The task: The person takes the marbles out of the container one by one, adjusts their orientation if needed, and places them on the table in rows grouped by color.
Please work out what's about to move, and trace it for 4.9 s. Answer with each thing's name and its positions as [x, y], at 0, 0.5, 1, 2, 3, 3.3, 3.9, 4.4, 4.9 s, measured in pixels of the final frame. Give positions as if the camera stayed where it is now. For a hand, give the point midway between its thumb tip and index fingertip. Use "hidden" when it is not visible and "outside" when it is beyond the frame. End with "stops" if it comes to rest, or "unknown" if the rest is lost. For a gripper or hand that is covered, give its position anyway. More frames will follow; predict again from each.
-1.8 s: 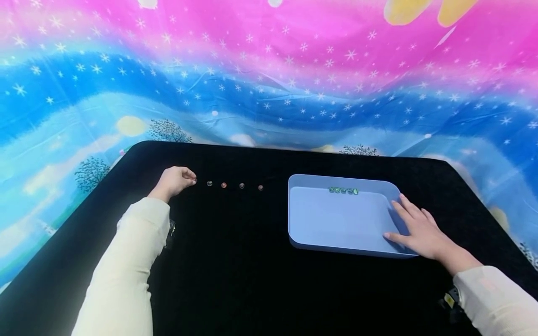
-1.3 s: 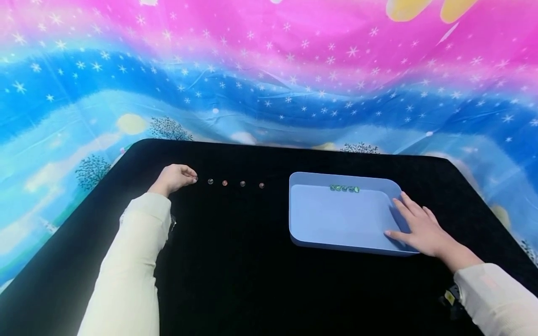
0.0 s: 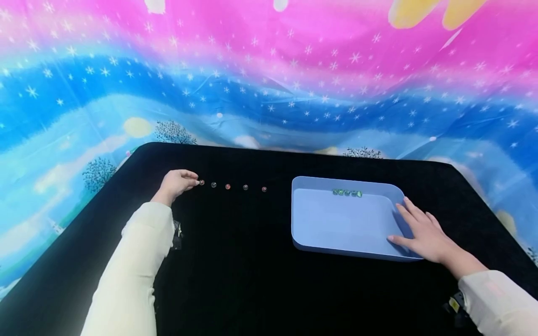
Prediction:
left hand: [200, 180] [206, 174] [224, 172] [282, 179] [323, 186] [330, 187] [337, 188] [341, 190] [342, 192]

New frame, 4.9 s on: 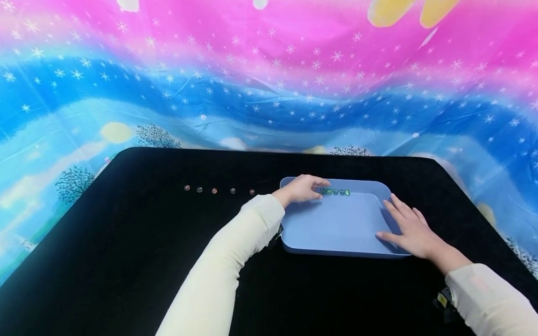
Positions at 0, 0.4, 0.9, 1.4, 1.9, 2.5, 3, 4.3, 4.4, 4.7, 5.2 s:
green glass marble: [324, 191] [324, 191] [324, 191] [324, 191] [321, 191] [315, 191] [311, 184] [281, 185] [277, 186] [270, 190] [261, 197]
left hand: [330, 191] [331, 194] [331, 196] [329, 193] [326, 195] [319, 194] [317, 186] [285, 187] [281, 188] [274, 191] [264, 197]

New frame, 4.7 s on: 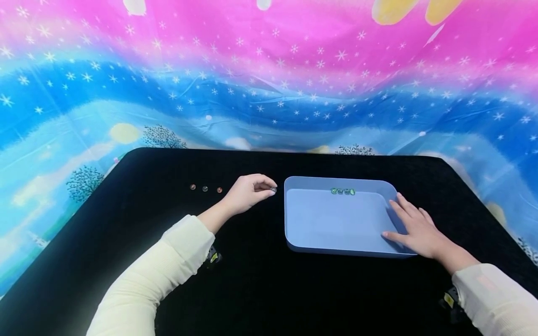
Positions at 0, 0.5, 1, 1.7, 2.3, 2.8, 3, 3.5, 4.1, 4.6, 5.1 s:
green glass marble: [274, 189] [265, 196] [258, 204] [254, 207] stops
left hand: [278, 190] [268, 196] [262, 206] [260, 208] [259, 209] [258, 206] [259, 202] [272, 194] [297, 191] [311, 190] [323, 187]

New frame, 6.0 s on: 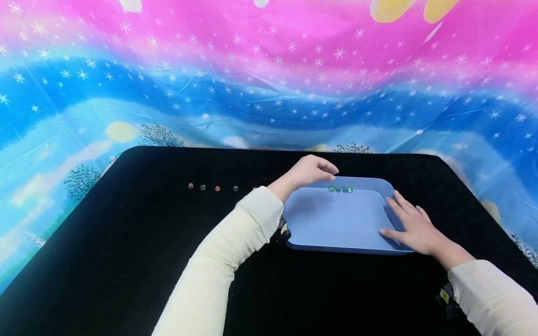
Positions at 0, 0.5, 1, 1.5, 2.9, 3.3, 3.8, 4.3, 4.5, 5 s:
green glass marble: [332, 189] [332, 189] [332, 189] [332, 189] [335, 189] [339, 179] [331, 176] [316, 176] [309, 180] [291, 183]
left hand: [340, 175] [343, 177] [343, 186] [340, 189] [339, 190] [344, 180] [337, 177] [322, 177] [315, 180] [296, 184]

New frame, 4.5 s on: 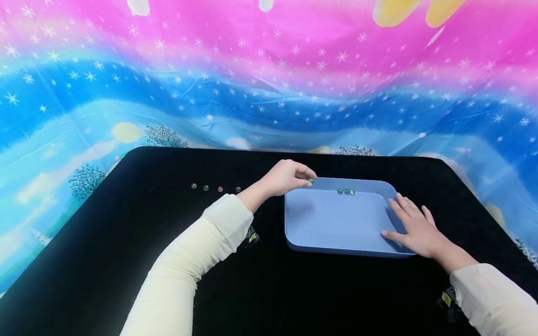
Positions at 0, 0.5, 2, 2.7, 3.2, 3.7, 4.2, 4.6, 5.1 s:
green glass marble: [311, 181] [293, 184] [242, 201] [237, 206] stops
left hand: [318, 181] [299, 185] [246, 200] [242, 206] [241, 206] [242, 204] [249, 191] [261, 189] [285, 185]

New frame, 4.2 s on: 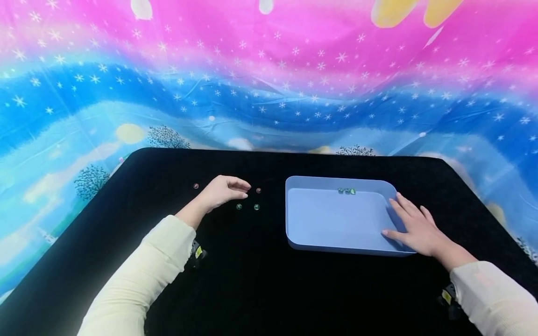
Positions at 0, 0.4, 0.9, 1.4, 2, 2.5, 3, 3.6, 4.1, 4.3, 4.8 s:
left hand: [250, 191] [262, 188] [286, 184] [307, 175] [322, 174] [335, 174] [349, 171] [355, 180] [351, 187] stops

